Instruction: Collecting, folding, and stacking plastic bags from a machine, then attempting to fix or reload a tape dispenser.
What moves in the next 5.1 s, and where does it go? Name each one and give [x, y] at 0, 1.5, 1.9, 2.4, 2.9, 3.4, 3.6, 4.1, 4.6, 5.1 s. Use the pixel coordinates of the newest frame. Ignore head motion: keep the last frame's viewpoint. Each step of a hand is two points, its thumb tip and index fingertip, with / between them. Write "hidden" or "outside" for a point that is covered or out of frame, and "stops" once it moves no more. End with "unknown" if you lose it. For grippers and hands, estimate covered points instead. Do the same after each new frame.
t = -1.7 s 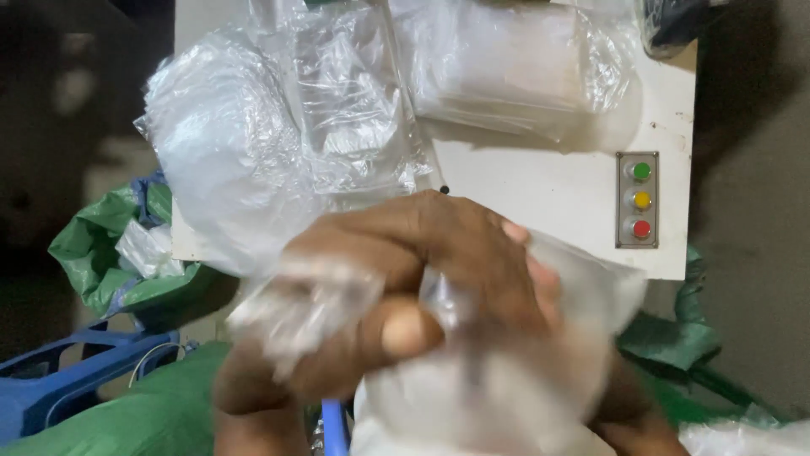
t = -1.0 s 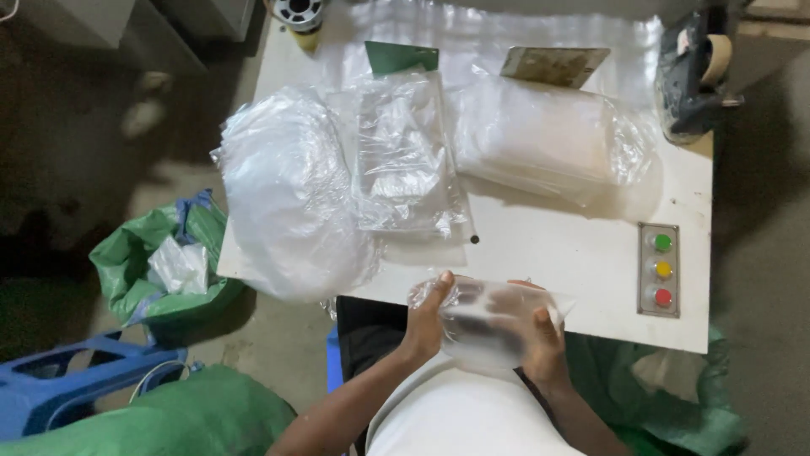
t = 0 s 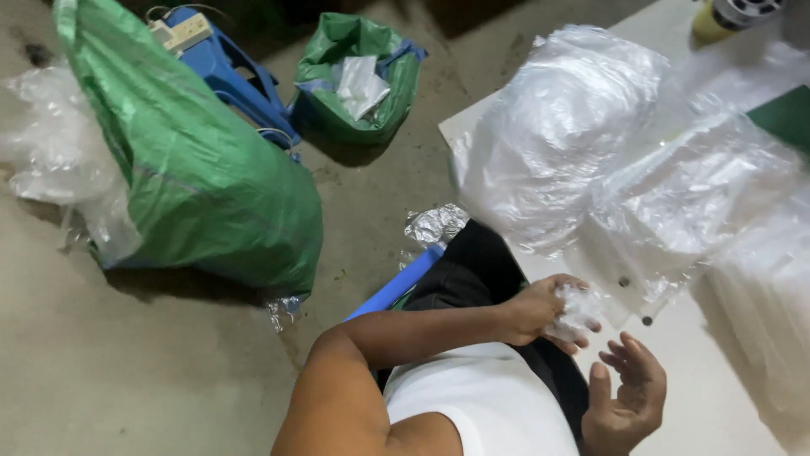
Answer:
folded bundle of plastic bags: hidden hidden hidden outside [635, 379] [680, 369] [671, 380] [686, 392] [642, 393] [621, 393]
left hand: [571, 308]/[583, 290] [553, 270]/[565, 244] [602, 356]/[612, 353] [625, 340]/[626, 338] [618, 363]/[606, 343] [617, 326]/[598, 323] [645, 307]/[621, 319] [633, 345]/[614, 333] [613, 357]/[611, 347] [560, 236]/[565, 224]
right hand: [601, 357]/[632, 345] [570, 367]/[575, 360] [698, 398]/[702, 395] [801, 372]/outside [773, 347]/[801, 340] [680, 391]/[685, 384] [632, 392]/[640, 375] [643, 337]/[688, 321] [669, 427]/[737, 434] [634, 419]/[659, 401]

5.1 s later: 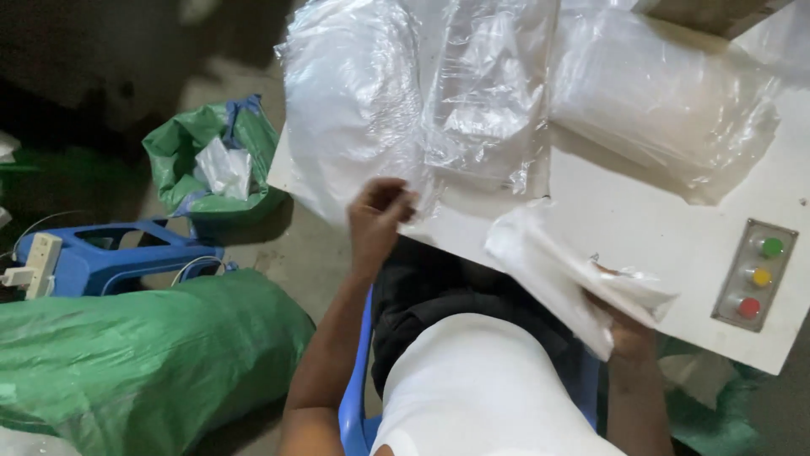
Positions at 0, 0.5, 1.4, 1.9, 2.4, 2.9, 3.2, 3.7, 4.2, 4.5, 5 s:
folded bundle of plastic bags: [570, 276] [578, 270] [647, 313] [587, 278] [634, 269] [654, 212] [596, 247] [635, 230] [571, 259] [562, 269] [559, 284]
clear plastic wrapper bag: hidden [407, 154] [639, 237] [614, 267] [675, 276] [678, 214] [616, 248] [657, 229] [584, 251] [576, 261] [571, 282]
left hand: [414, 201]/[409, 189] [419, 179]/[420, 173] [597, 212]/[585, 217] [574, 242]/[569, 242] [618, 267]/[652, 267] [683, 337]/[688, 331] [696, 374]/[695, 365] [574, 228]/[602, 196] [560, 253]/[558, 246] [586, 242]/[590, 225] [582, 251]/[576, 241]
right hand: [590, 292]/[604, 257] [601, 285]/[615, 273] [678, 337]/[693, 310] [615, 316]/[656, 286] [650, 288]/[650, 280] [704, 272]/[681, 264] [714, 262]/[659, 260] [566, 222]/[584, 179] [586, 256]/[592, 238] [612, 238]/[619, 236] [603, 255]/[615, 264]

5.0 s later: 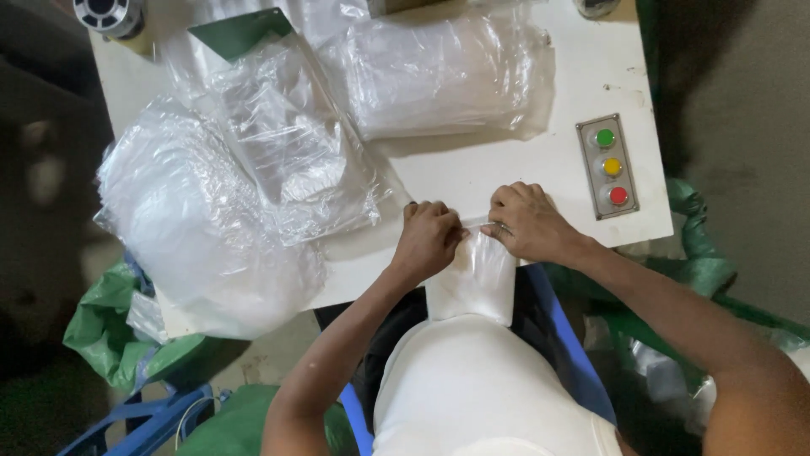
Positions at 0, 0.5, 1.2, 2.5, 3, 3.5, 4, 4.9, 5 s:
folded bundle of plastic bags: [471, 269] [436, 225] [437, 195] [598, 105] stops
clear plastic wrapper bag: [471, 269] [438, 223] [438, 189] hidden hidden hidden hidden hidden hidden
folded bundle of plastic bags: hidden hidden hidden hidden [460, 239] [459, 234] [453, 228] [466, 221] [453, 221]
left hand: [465, 236]/[456, 229] [434, 234]/[426, 237] [456, 212]/[455, 205] [435, 248]/[433, 235] [416, 237]/[411, 231] [412, 256]/[404, 251] [397, 257]/[387, 227] [433, 219]/[399, 180] [430, 219]/[394, 181]
right hand: [478, 233]/[496, 231] outside [619, 24]/[622, 28] [437, 126]/[426, 85] [447, 210]/[442, 194] [461, 141]/[446, 127] [453, 258]/[434, 237] [496, 213]/[538, 177] [479, 217]/[511, 190]

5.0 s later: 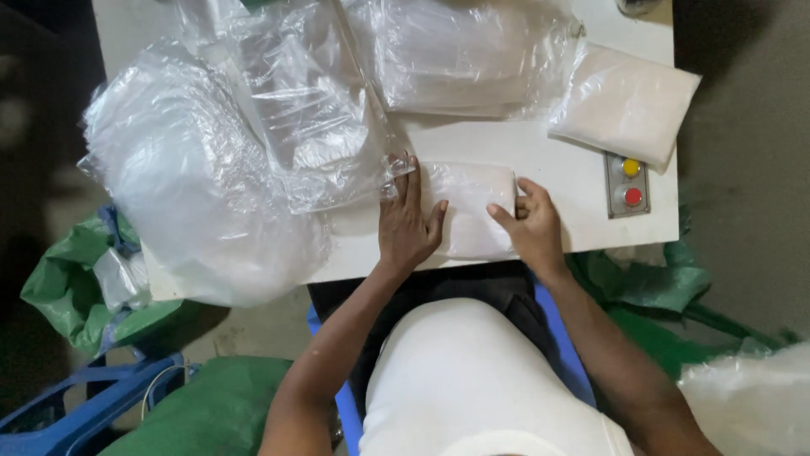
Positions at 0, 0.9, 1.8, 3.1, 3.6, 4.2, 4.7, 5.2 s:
folded bundle of plastic bags: [468, 210] [479, 246] [694, 217] [465, 280] [522, 257] [528, 246] [514, 251] [513, 258]
clear plastic wrapper bag: hidden [257, 246] [525, 233] [489, 195] [525, 220] [502, 220] [509, 246] [508, 234]
left hand: [447, 206]/[413, 162] [264, 244]/[249, 249] [472, 200]/[506, 213] [432, 242]/[428, 243] [421, 219]/[411, 205] [420, 210]/[419, 210] [443, 227]/[444, 233] [449, 219]/[441, 202]
right hand: [494, 209]/[528, 185] [506, 251]/[507, 244] [690, 241]/[719, 232] [495, 277]/[492, 264] [560, 263]/[548, 239] [554, 263]/[537, 238] [543, 252]/[531, 230] [539, 268]/[529, 238]

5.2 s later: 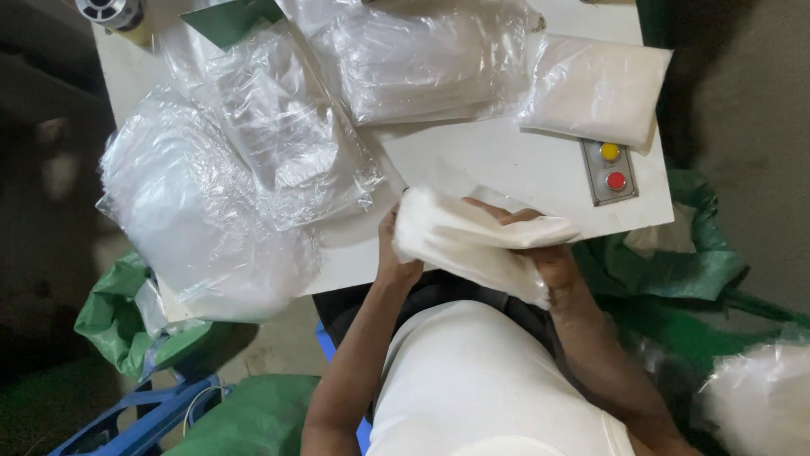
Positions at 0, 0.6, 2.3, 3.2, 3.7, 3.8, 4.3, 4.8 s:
folded bundle of plastic bags: [478, 243] [480, 222] [509, 194] [467, 247] [468, 255] [466, 255] [411, 198] [414, 181]
clear plastic wrapper bag: [481, 222] [471, 209] [509, 193] [467, 240] [468, 254] [466, 255] [411, 197] [414, 180]
left hand: [429, 214]/[419, 198] [432, 210]/[437, 183] [458, 211]/[456, 175] [464, 218]/[451, 196] [464, 222]/[446, 213] [465, 227]/[448, 204] [412, 229]/[403, 215] [435, 203]/[430, 191]
right hand: [504, 250]/[494, 222] [505, 240]/[485, 213] [414, 229]/[425, 170] [486, 198]/[487, 192] [471, 218]/[489, 219] [471, 225]/[490, 227] outside [606, 3]/[607, 4]

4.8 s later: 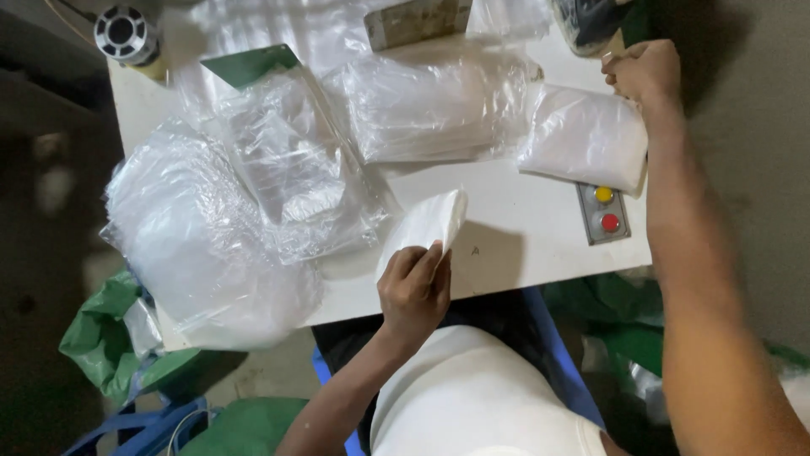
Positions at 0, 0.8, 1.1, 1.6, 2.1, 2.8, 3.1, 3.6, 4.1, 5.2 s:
folded bundle of plastic bags: [424, 234] [510, 235] [615, 135] [588, 138] stops
clear plastic wrapper bag: [424, 234] [510, 234] [614, 134] hidden hidden hidden hidden hidden hidden hidden
black tape dispenser: [591, 25] [591, 25] [591, 25] outside [660, 33] [477, 269] [468, 257] [461, 252] [463, 247] [467, 254]
tape roll on black spool: outside outside outside outside outside [475, 258] [476, 256] [482, 257] [469, 251] [501, 242]
left hand: [443, 255]/[440, 246] [447, 230]/[454, 222] [459, 257]/[455, 255] [455, 267]/[446, 278] [452, 269]/[442, 279] [435, 278]/[447, 261] [441, 279]/[462, 264] [470, 267]/[475, 256] [473, 259]/[466, 258] [401, 244]/[392, 236]
right hand: [602, 70]/[603, 71] [521, 240]/[533, 220] [569, 177]/[586, 133] [580, 13]/outside [690, 66]/[744, 48] [495, 293]/[524, 260] [486, 269]/[497, 248] [487, 263]/[496, 247] [473, 265]/[487, 243] [524, 254]/[539, 236]

